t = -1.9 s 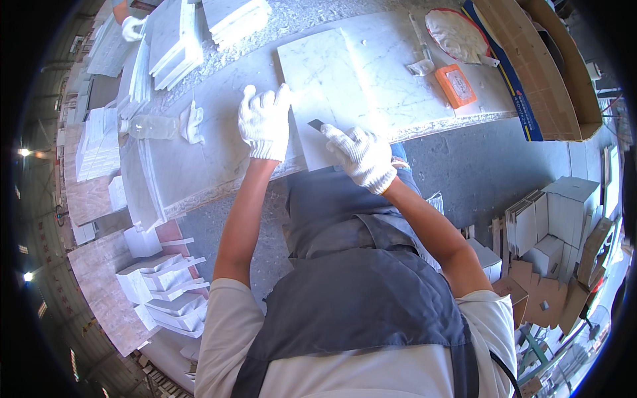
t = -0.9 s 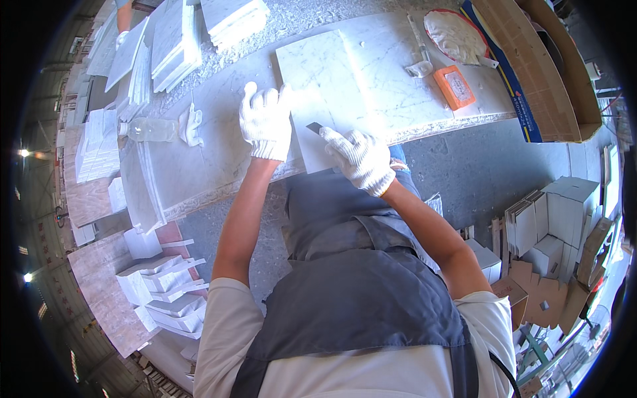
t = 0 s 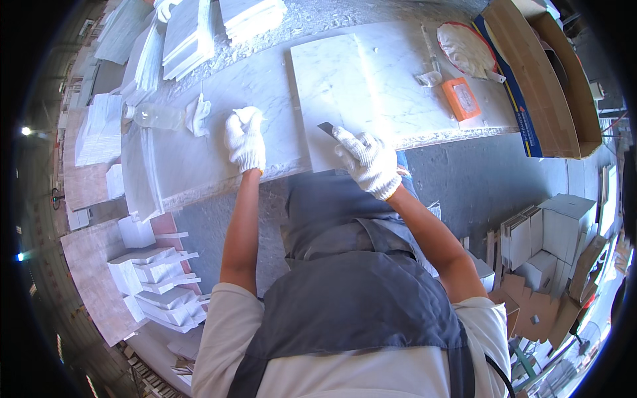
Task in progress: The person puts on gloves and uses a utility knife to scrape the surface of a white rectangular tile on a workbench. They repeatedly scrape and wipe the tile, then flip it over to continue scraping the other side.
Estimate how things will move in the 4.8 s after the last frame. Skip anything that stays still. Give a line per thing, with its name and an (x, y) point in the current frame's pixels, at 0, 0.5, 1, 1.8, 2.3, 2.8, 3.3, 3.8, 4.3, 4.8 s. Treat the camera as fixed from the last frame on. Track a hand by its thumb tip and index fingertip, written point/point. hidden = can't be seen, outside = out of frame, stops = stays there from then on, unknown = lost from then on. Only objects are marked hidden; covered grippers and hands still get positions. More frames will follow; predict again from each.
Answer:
metal utility knife blade: (329, 130) (331, 129) (355, 122) (418, 139) (469, 95) (461, 66) (462, 64) (400, 88) (331, 131) (345, 139)
left hand: (259, 114)/(249, 111) (252, 122)/(229, 115) (272, 185)/(271, 146) (251, 276)/(252, 260) (255, 255)/(239, 229) (307, 218)/(298, 194) (315, 205)/(308, 183) (306, 191)/(300, 170) (275, 179)/(269, 160) (253, 138)/(227, 133)
right hand: (342, 151)/(335, 132) (343, 149)/(337, 129) (362, 145)/(364, 123) (415, 150)/(419, 129) (467, 104)/(471, 93) (461, 69)/(460, 61) (462, 67)/(462, 57) (408, 98)/(404, 86) (341, 142)/(334, 123) (348, 151)/(347, 129)

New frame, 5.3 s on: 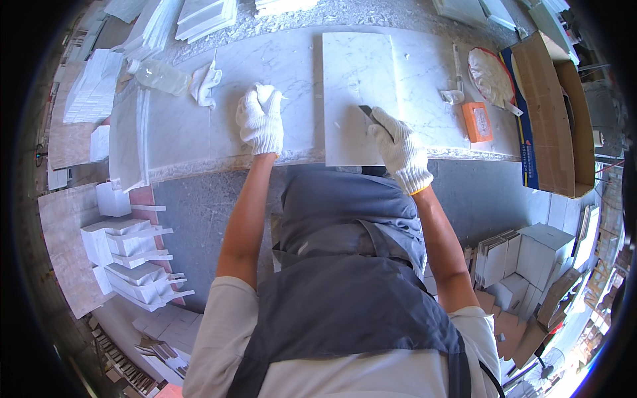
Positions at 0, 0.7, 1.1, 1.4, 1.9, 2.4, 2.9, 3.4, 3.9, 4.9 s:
metal utility knife blade: (370, 113) (382, 111) (368, 130) (359, 140) (345, 126) (346, 127) (358, 136) (370, 132) stops
small white squeeze bottle: (265, 95) (265, 95) (265, 95) (266, 95) (265, 95) (264, 95) (271, 100) (307, 129) (310, 127) (313, 126)
left hand: (281, 94)/(259, 87) (279, 93)/(263, 90) (279, 94)/(260, 88) (279, 94)/(263, 88) (279, 94)/(264, 89) (278, 94)/(262, 89) (278, 100)/(267, 93) (303, 134)/(298, 118) (305, 127)/(303, 117) (302, 126)/(309, 117)
right hand: (374, 127)/(378, 110) (387, 126)/(384, 118) (380, 148)/(373, 127) (362, 153)/(363, 131) (354, 142)/(352, 122) (357, 145)/(348, 124) (370, 156)/(366, 135) (377, 154)/(379, 131) stops

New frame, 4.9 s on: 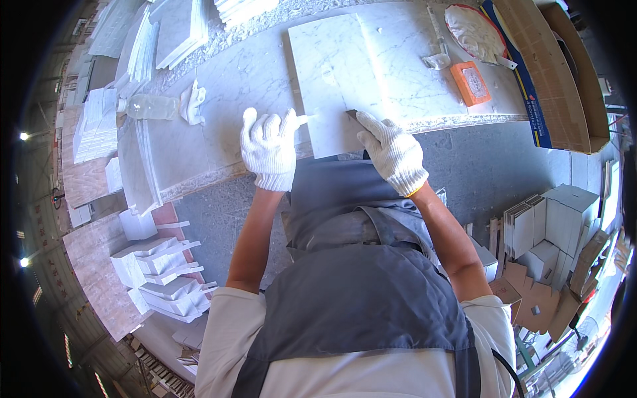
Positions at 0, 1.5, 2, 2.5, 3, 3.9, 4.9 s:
metal utility knife blade: (354, 114) (356, 114) (366, 121) (377, 105) (369, 95) (354, 85) (329, 72)
small white squeeze bottle: (295, 122) (243, 108) stops
left hand: (287, 123)/(291, 114) (255, 106)/(245, 104) (254, 105)/(244, 101) (260, 125)/(233, 120) (332, 86)/(320, 60) (310, 107)/(304, 93) (311, 109)/(307, 94)
right hand: (366, 137)/(363, 114) (365, 134)/(368, 111) (370, 139)/(363, 130) (386, 126)/(381, 118) (375, 117)/(376, 104) (357, 104)/(361, 82) (336, 95)/(334, 70)

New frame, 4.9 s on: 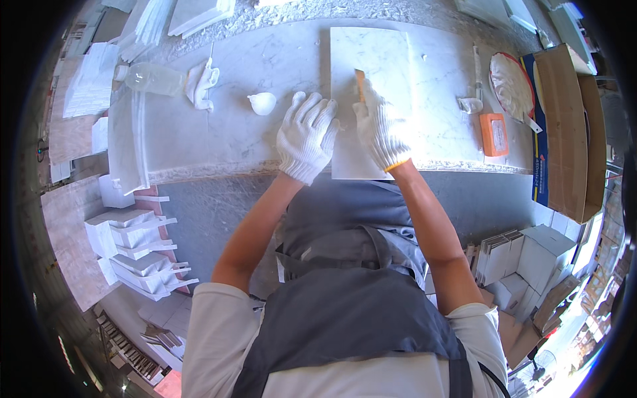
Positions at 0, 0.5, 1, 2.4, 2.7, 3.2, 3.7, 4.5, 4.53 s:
metal utility knife blade: (360, 86) (349, 82) (373, 141) (401, 131) (445, 174) (470, 148) (457, 195) (433, 184) (431, 185)
left hand: (336, 122)/(334, 105) (334, 119)/(334, 103) (340, 167)/(336, 156) (353, 185)/(351, 166) (336, 147)/(326, 126) (347, 99)/(337, 79) (313, 146)/(306, 125) (359, 165)/(356, 140) (357, 167)/(354, 143)
right hand: (363, 112)/(366, 85) (354, 105)/(358, 80) (375, 162)/(382, 135) (400, 157)/(411, 130) (444, 191)/(442, 178) (471, 167)/(471, 161) (456, 204)/(460, 198) (438, 206)/(428, 188) (436, 207)/(424, 188)

